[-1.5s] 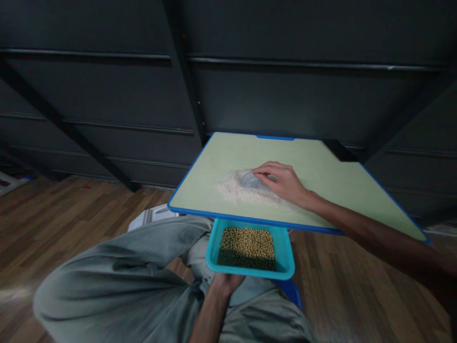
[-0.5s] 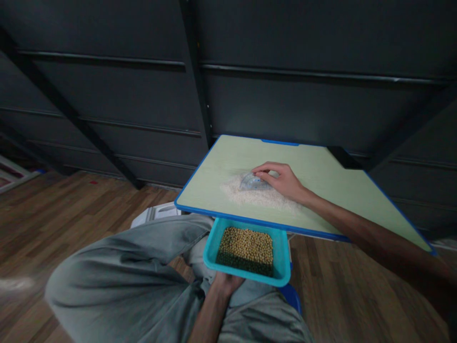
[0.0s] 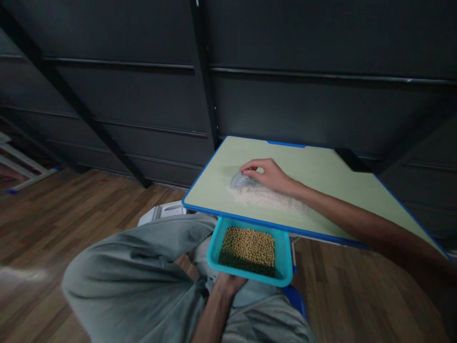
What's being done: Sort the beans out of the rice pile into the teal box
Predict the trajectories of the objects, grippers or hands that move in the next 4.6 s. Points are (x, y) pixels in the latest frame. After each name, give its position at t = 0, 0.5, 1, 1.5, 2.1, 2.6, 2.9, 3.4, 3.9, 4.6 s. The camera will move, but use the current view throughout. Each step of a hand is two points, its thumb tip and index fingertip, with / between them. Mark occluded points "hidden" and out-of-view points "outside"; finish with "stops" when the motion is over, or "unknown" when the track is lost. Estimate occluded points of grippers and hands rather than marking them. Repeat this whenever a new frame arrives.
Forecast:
clear plastic protractor: (243, 181) (236, 188) (238, 194) (243, 198) (240, 202) (239, 206) (246, 190) (261, 169) (256, 177) (256, 178)
right hand: (246, 173)/(240, 173) (238, 179)/(234, 180) (242, 184)/(236, 185) (247, 190)/(240, 190) (248, 200)/(241, 196) (248, 205)/(238, 200) (254, 188)/(246, 184) (268, 167)/(262, 165) (261, 176)/(254, 173) (262, 175)/(256, 173)

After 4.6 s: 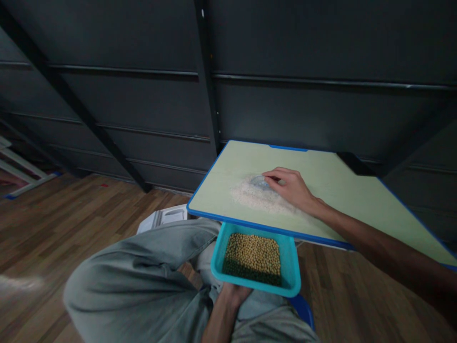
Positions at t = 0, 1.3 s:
clear plastic protractor: (262, 183) (292, 198)
right hand: (268, 180)/(262, 178) (293, 191)/(286, 187)

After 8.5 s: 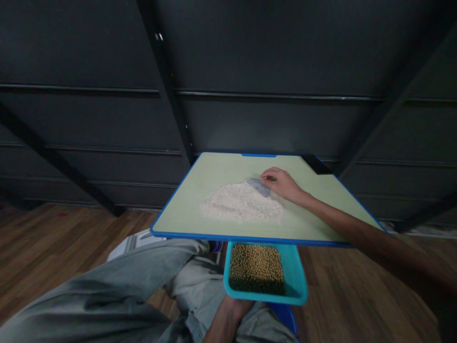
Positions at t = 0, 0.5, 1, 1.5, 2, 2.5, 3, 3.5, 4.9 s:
clear plastic protractor: (259, 187) (252, 182) (258, 192) (260, 186) (267, 191) (265, 190) (256, 188) (235, 195) (267, 196)
right hand: (263, 181)/(261, 179) (259, 191)/(250, 187) (267, 207)/(254, 198) (264, 198)/(255, 189) (267, 199)/(265, 189) (267, 197)/(258, 176) (260, 184)/(254, 182) (236, 193)/(233, 187) (278, 201)/(271, 200)

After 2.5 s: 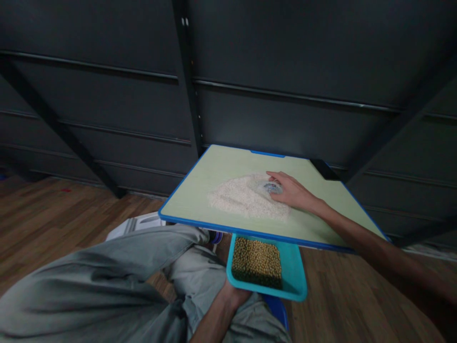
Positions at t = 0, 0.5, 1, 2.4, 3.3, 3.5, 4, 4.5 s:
clear plastic protractor: (271, 188) (263, 184) (242, 189) (274, 193) (218, 198) (232, 194) (278, 187) (246, 211)
right hand: (273, 194)/(266, 173) (269, 181)/(262, 179) (243, 187)/(240, 181) (284, 200)/(277, 197) (220, 194)/(216, 188) (236, 190)/(233, 185) (281, 184)/(278, 180) (249, 207)/(243, 201)

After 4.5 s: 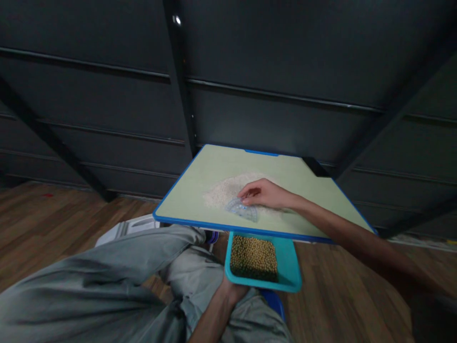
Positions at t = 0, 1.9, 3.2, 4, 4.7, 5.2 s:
teal plastic box of beans: (262, 261) (211, 211) (219, 138) stops
clear plastic protractor: (243, 210) (266, 180) (266, 176) (277, 170) (273, 175) (285, 171)
pile of white rice: (241, 195) (261, 190) stops
left hand: (246, 261)/(250, 242) (173, 215)/(205, 204) (204, 136)/(203, 137) (211, 148)/(192, 132) (222, 183)/(217, 179) (250, 180)/(241, 173)
right hand: (246, 205)/(240, 200) (271, 174)/(268, 169) (271, 170)/(267, 169) (281, 166)/(278, 163) (274, 171)/(268, 168) (288, 165)/(284, 162)

